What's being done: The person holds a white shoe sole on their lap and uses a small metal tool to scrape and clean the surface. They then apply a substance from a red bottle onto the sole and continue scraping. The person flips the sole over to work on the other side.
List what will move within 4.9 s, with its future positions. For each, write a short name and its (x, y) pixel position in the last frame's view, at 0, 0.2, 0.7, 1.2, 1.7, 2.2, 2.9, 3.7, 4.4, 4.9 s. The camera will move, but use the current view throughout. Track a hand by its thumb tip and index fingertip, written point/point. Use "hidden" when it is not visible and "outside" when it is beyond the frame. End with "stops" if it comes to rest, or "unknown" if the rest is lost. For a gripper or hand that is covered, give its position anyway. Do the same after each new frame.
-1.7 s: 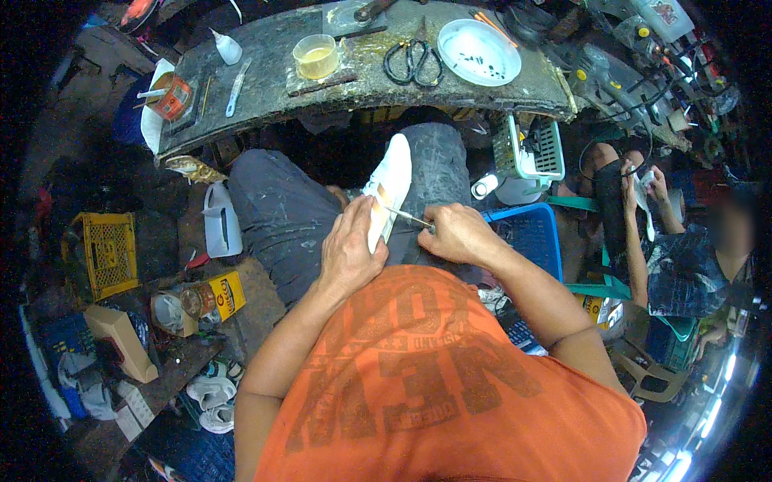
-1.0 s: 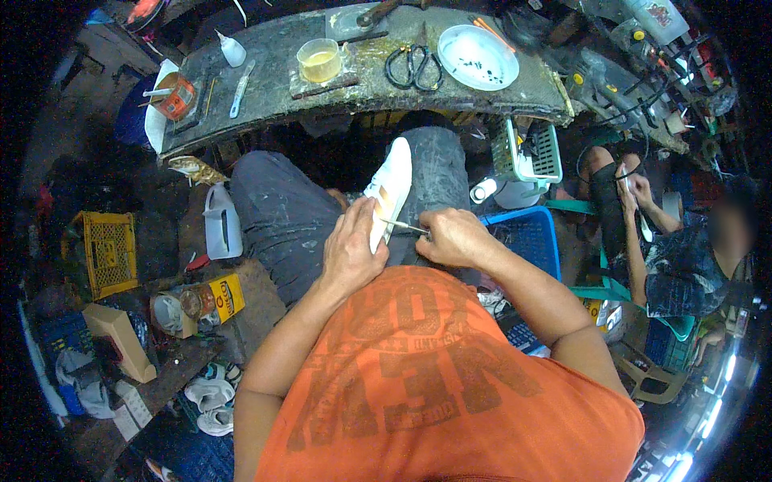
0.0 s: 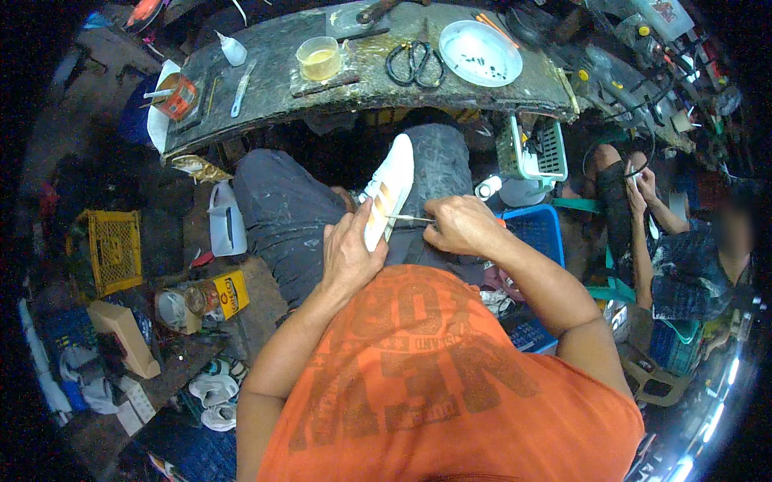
white sneaker with orange stripes: (387, 193) (388, 191) (389, 190) (389, 190) (387, 199) (392, 201) (390, 201) (353, 191) (350, 177) (383, 186)
orange rotary tool with metal bit: (437, 222) (437, 223) (434, 228) (435, 226) (446, 228) (457, 236) (456, 242) (497, 221) (557, 66) (563, 71)
left hand: (377, 239)/(367, 197) (377, 238)/(367, 197) (380, 237)/(368, 196) (381, 241)/(370, 197) (384, 248)/(365, 194) (392, 247)/(375, 187) (393, 244)/(368, 184) (357, 244)/(336, 182) (362, 263)/(325, 175) (380, 284)/(344, 193)
right hand: (432, 227)/(441, 220) (430, 228)/(437, 219) (426, 233)/(430, 222) (428, 232)/(433, 221) (438, 235)/(442, 225) (450, 241)/(456, 230) (452, 248)/(455, 234) (486, 218)/(480, 180) (545, 67)/(559, 64) (435, 130)/(416, 95)

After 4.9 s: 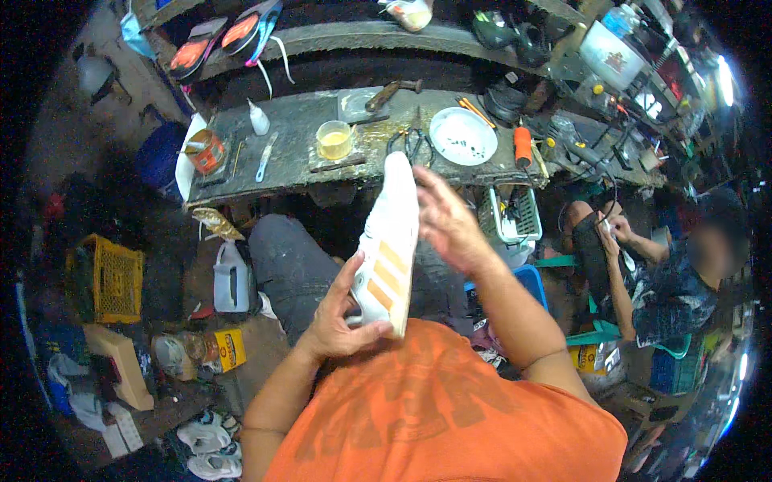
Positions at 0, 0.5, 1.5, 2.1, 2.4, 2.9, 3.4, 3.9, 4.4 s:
white sneaker with orange stripes: (388, 248) (377, 274) (341, 266) (373, 266) (373, 266) (372, 264) (373, 270) stops
orange rotary tool with metal bit: (522, 146) (522, 146) (540, 153) (430, 295) (410, 302) (405, 307) (414, 294) (435, 273) (436, 273)
left hand: (385, 328)/(358, 253) (312, 263)/(346, 233) (288, 220)/(353, 214) (364, 216)/(387, 233) (364, 216)/(385, 232) (360, 216)/(384, 230) (361, 220)/(385, 238) (370, 226)/(395, 251) (367, 223)/(397, 241)
right hand: (428, 204)/(412, 176) (389, 214)/(373, 214) (533, 146)/(533, 149) (423, 310)/(431, 279) (407, 317)/(418, 289) (403, 322)/(412, 296) (409, 309)/(420, 283) (425, 288)/(438, 262) (427, 290)/(438, 262)

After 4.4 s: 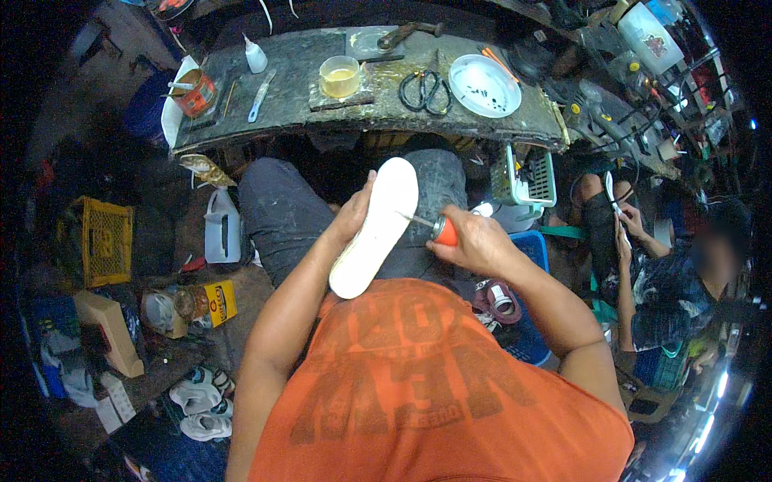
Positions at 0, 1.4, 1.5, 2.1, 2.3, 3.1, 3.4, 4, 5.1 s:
white sneaker with orange stripes: (376, 228) (385, 250) (386, 251) (371, 216) (373, 219) (372, 218) (370, 217) (368, 213) (346, 195)
orange rotary tool with metal bit: (446, 231) (488, 211) (486, 209) (410, 246) (405, 252) (399, 256) (399, 258) (399, 257) (410, 241)
left hand: (372, 169)/(403, 191) (312, 205)/(378, 210) (337, 208)/(396, 229) (360, 191)/(377, 197) (363, 193)/(379, 199) (364, 191)/(381, 196) (366, 192)/(382, 198) (360, 188)/(379, 192) (342, 179)/(324, 173)
right hand: (433, 248)/(447, 218) (451, 227)/(467, 196) (456, 219)/(470, 187) (407, 260)/(415, 238) (406, 265)/(413, 245) (403, 267)/(406, 244) (404, 271)/(407, 248) (402, 269)/(405, 245) (401, 254)/(411, 229)

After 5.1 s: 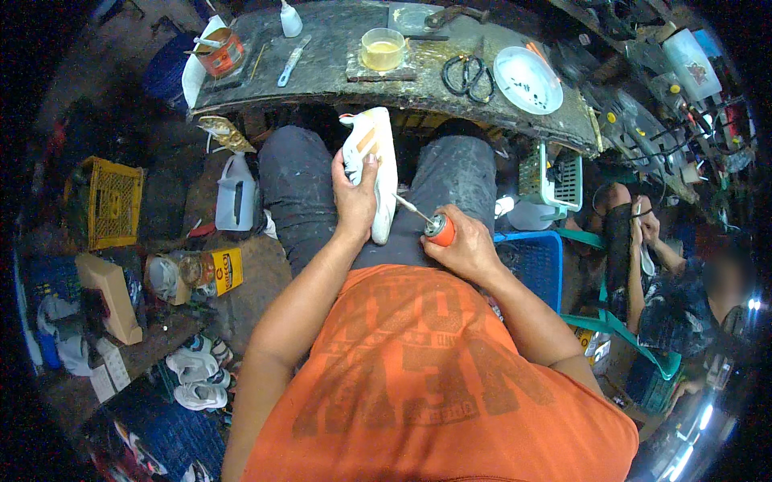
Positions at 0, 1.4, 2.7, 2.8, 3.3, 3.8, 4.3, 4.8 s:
white sneaker with orange stripes: (374, 172) (377, 162) (357, 208) (356, 208) (367, 201) (383, 195) (380, 190) (381, 188)
orange rotary tool with metal bit: (442, 229) (474, 222) (467, 238) (463, 241) (455, 236) (454, 237) (439, 240) (430, 247)
left hand: (372, 156)/(352, 147) (367, 139)/(356, 125) (339, 205)/(390, 207) (338, 204)/(388, 200) (339, 180)/(389, 182) (375, 172)/(392, 176) (368, 164)/(390, 178) unknown
right hand: (426, 240)/(438, 216) (448, 225)/(469, 207) (438, 250)/(455, 220) (434, 252)/(450, 223) (436, 246)/(451, 221) (445, 248)/(459, 228) (432, 250)/(444, 233) (423, 259)/(435, 239)

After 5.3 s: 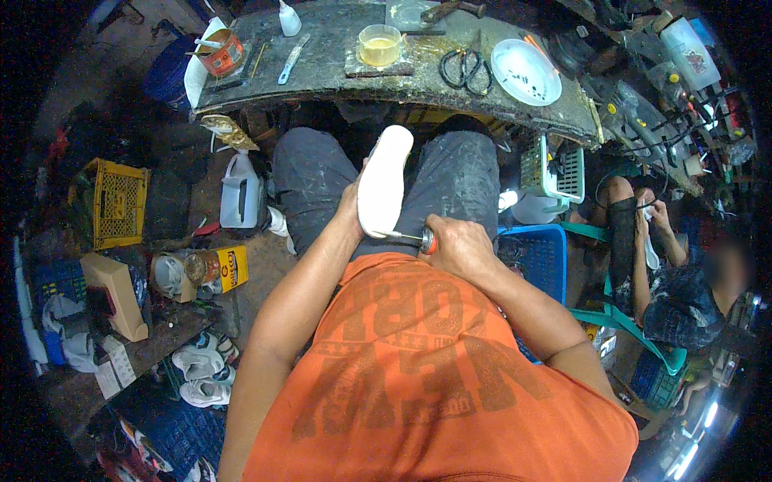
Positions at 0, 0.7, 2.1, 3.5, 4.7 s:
white sneaker with orange stripes: (384, 181) (393, 187) (402, 191) (386, 184) (401, 171)
orange rotary tool with metal bit: (429, 241) (430, 241) (432, 224) (432, 226) (580, 92)
left hand: (369, 157)/(392, 171) (379, 159)/(396, 171) (390, 162)/(398, 173) (371, 160)/(393, 166) (397, 248)/(364, 135)
right hand: (424, 251)/(434, 232) (424, 253)/(435, 232) (423, 234)/(436, 216) (423, 240)/(437, 221) (574, 95)/(587, 93)

